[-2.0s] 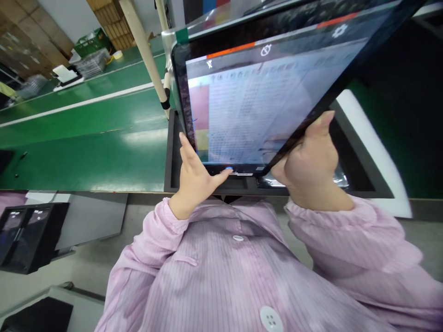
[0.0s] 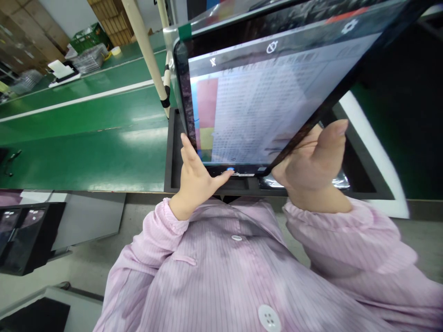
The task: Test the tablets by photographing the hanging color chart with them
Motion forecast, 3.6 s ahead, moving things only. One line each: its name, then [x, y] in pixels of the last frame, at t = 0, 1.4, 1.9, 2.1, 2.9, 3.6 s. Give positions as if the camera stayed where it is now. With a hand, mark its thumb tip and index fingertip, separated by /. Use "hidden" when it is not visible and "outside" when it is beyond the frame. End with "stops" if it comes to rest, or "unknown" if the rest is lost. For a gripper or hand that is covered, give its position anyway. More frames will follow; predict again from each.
left hand: [233, 170]/[184, 138] [222, 162]/[184, 135] [233, 170]/[184, 137] [234, 170]/[183, 137] stops
right hand: [346, 120]/[273, 130] [334, 124]/[273, 119] [335, 122]/[273, 118] [334, 122]/[274, 118] [332, 120]/[275, 128] [331, 120]/[272, 119]

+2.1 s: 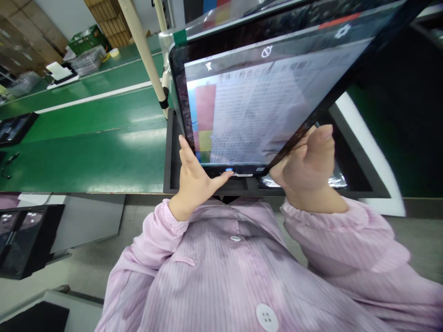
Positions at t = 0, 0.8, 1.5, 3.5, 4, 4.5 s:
black tablet in protective film: [260, 107] [261, 106] [258, 108] [208, 151] [235, 183] [235, 183]
black tablet in protective film: [338, 178] [338, 178] [338, 178] [338, 178] [298, 136] [270, 107]
left hand: [233, 171]/[181, 139] [234, 171]/[182, 139] [235, 173]/[181, 138] [181, 139]/[174, 131] [198, 151]/[200, 141] [251, 168]/[199, 128]
right hand: [327, 125]/[270, 120] [325, 124]/[271, 131] [324, 123]/[268, 121] unknown

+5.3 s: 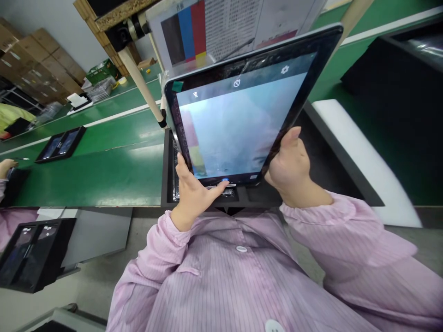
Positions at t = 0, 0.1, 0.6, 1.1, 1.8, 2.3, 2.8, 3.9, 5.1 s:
left hand: [225, 180]/[178, 155] [225, 180]/[178, 156] [226, 180]/[184, 160] [228, 181]/[205, 154] [228, 182]/[189, 161] [227, 181]/[188, 160] [227, 184]/[183, 160] [226, 182]/[178, 159] [228, 183]/[179, 158]
right hand: [300, 125]/[264, 149] [301, 125]/[263, 148] [298, 125]/[260, 146] [301, 125]/[255, 136] [300, 125]/[254, 138] [302, 125]/[252, 139] [302, 128]/[258, 146] [304, 130]/[256, 141] [305, 130]/[259, 138]

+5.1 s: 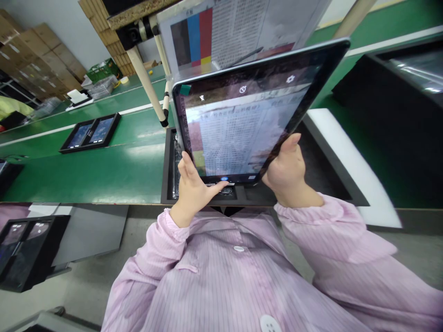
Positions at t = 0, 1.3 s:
black tablet in protective film: [242, 125] [237, 142]
right hand: [301, 132]/[258, 140] [291, 133]/[258, 149]

